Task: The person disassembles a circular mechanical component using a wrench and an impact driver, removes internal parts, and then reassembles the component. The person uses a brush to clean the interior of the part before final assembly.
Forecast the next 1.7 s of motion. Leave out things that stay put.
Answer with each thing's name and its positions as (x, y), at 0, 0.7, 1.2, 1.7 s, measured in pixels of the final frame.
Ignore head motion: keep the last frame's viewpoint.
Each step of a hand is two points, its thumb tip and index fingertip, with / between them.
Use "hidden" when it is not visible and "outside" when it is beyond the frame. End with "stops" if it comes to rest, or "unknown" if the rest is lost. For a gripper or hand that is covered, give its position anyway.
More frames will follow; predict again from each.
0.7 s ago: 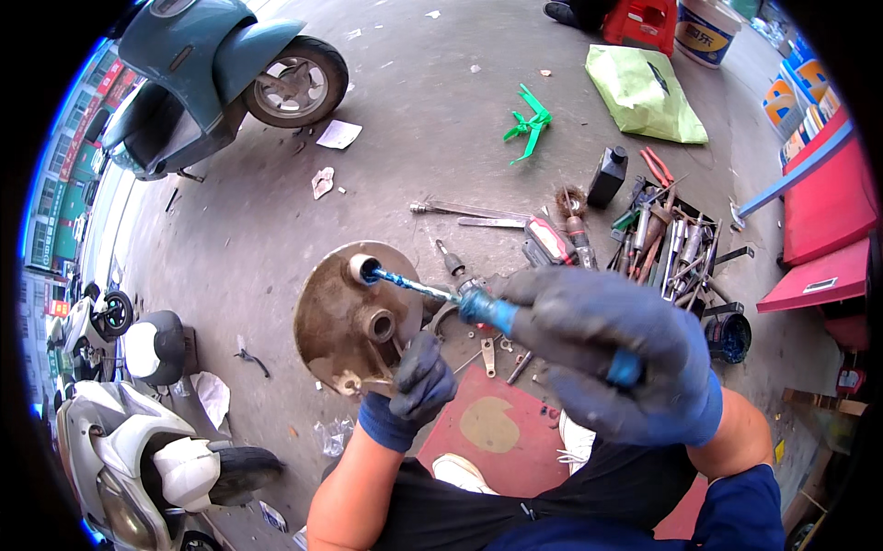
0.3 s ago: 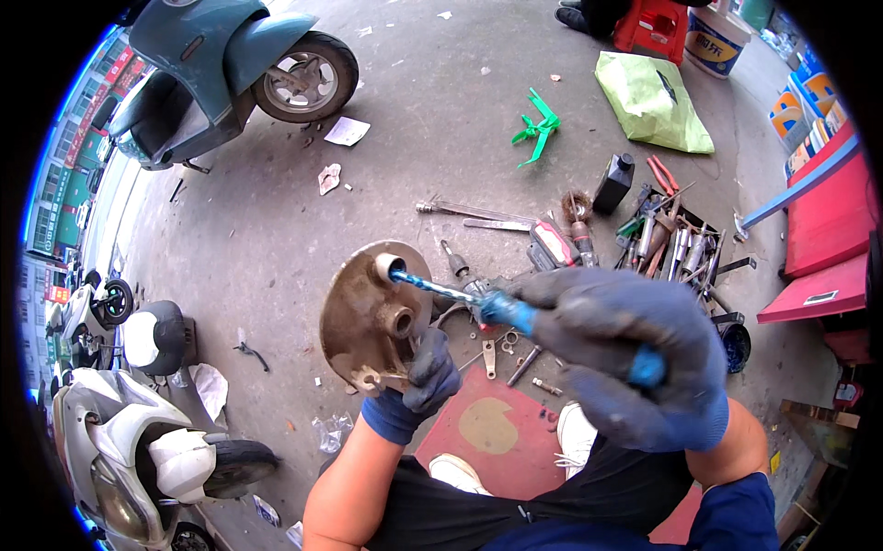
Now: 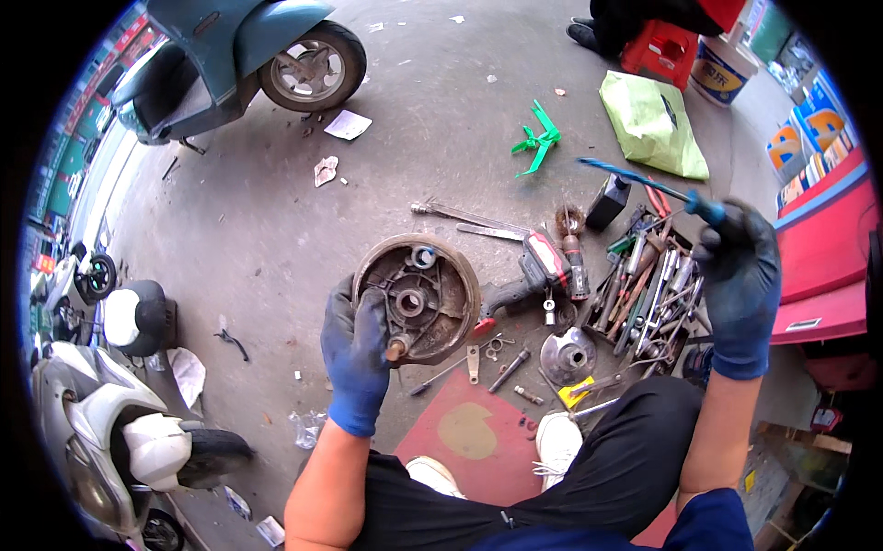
round metal brake backing plate: (415, 299) (439, 311) stops
blue-handled screwdriver: (683, 200) (610, 328) (559, 338) (555, 331)
left hand: (384, 307)/(377, 277) (405, 321)/(381, 284) stops
right hand: (752, 218)/(723, 204) (670, 366)/(691, 309) (601, 396)/(614, 361) (606, 378)/(606, 357)

